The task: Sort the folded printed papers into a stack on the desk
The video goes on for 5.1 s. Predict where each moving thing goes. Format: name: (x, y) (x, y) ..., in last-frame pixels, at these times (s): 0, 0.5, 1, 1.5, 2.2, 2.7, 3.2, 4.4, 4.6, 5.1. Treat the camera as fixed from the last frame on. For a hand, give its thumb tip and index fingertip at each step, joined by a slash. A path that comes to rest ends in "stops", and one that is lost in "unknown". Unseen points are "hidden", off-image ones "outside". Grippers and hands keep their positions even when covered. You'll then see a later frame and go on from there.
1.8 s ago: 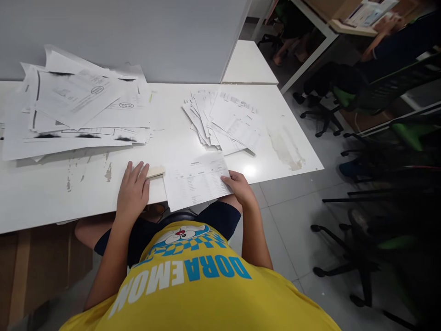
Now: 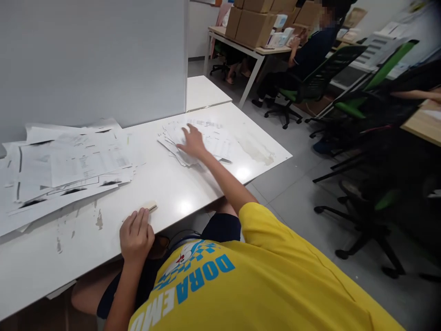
cream stapler: (141, 213) (140, 213) (139, 215) (138, 216) (138, 216) (138, 216) (138, 216) (143, 214) (143, 214) (135, 224)
folded paper with printed table: (214, 143) (207, 141) (204, 139) (174, 192) (182, 207) (189, 185) (185, 194) (182, 203) (183, 203) (154, 147)
left hand: (146, 224)/(147, 210) (143, 227)/(147, 211) (142, 227)/(145, 213) (163, 202)/(157, 187) (157, 207)/(158, 206) (163, 210)/(155, 199) (161, 210)/(153, 199) (154, 224)/(152, 211) (152, 227)/(154, 211) (143, 237)/(144, 218)
right hand: (172, 146)/(178, 130) (206, 132)/(205, 135) (199, 134)/(200, 135) (183, 223)/(175, 201) (225, 177)/(205, 175) (210, 187)/(209, 177) (210, 191)/(207, 183) (204, 191)/(206, 178) (203, 192)/(204, 180) (182, 149)/(185, 138)

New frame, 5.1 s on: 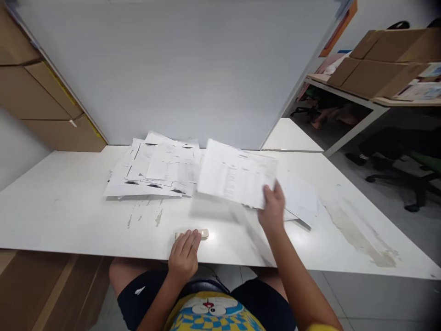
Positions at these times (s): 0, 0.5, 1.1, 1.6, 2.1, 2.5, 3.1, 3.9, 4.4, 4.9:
cream stapler: (192, 235) (195, 233) (197, 232) (196, 234) (195, 233) (195, 233) (195, 233) (197, 231) stops
folded paper with printed table: (237, 175) (189, 169) stops
plain white folded paper: (296, 196) (296, 196) (296, 196) (301, 189) (261, 236) (273, 245) (266, 236) (240, 237) (251, 226) (216, 186)
left hand: (190, 251)/(202, 236) (195, 244)/(204, 233) (196, 241)/(206, 233) (195, 244)/(205, 234) (230, 245)/(234, 226) (238, 230)/(233, 214) (224, 240)/(211, 220) (212, 247)/(210, 223) (208, 239)/(208, 219) (208, 236)/(209, 217)
right hand: (263, 187)/(267, 174) (227, 178)/(231, 166) (289, 202)/(294, 192) (301, 201)/(293, 199) (272, 250)/(263, 242) (289, 257)/(291, 243) (290, 238)/(284, 234) (269, 241)/(262, 235) (286, 232)/(279, 225) unknown

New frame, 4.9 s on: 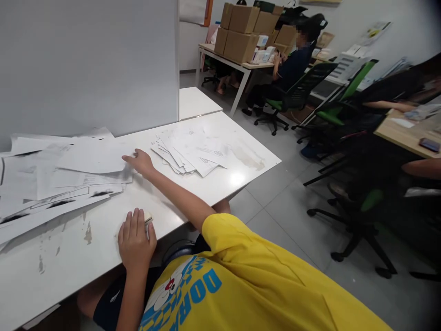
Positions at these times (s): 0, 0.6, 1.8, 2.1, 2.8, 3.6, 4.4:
plain white folded paper: (140, 177) (95, 156) (95, 156) (95, 156) hidden hidden hidden
folded paper with oval stamp: (203, 151) (201, 152) (203, 197) (199, 200) (99, 165) (89, 172) (89, 172)
folded form with table and oval stamp: hidden hidden (200, 147) (200, 147) (200, 147) (195, 149) (190, 192)
left hand: (152, 225)/(143, 209) (150, 225)/(142, 209) (184, 204)/(176, 195) (179, 209)/(175, 199) (73, 185)/(75, 176) (122, 248)/(115, 232) (178, 197)/(178, 198)

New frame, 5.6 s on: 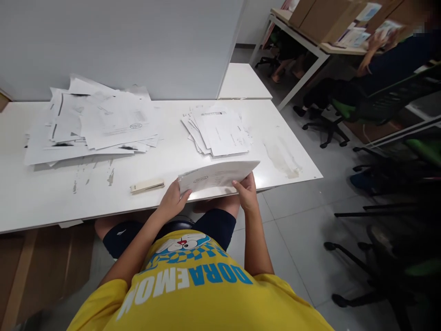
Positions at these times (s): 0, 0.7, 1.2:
folded form with table and oval stamp: (218, 176) (197, 192) (196, 189)
left hand: (191, 192)/(188, 180) (155, 199)/(158, 183) (157, 200)/(158, 182)
right hand: (231, 180)/(233, 167) (219, 192)/(216, 187) (219, 190)/(215, 185)

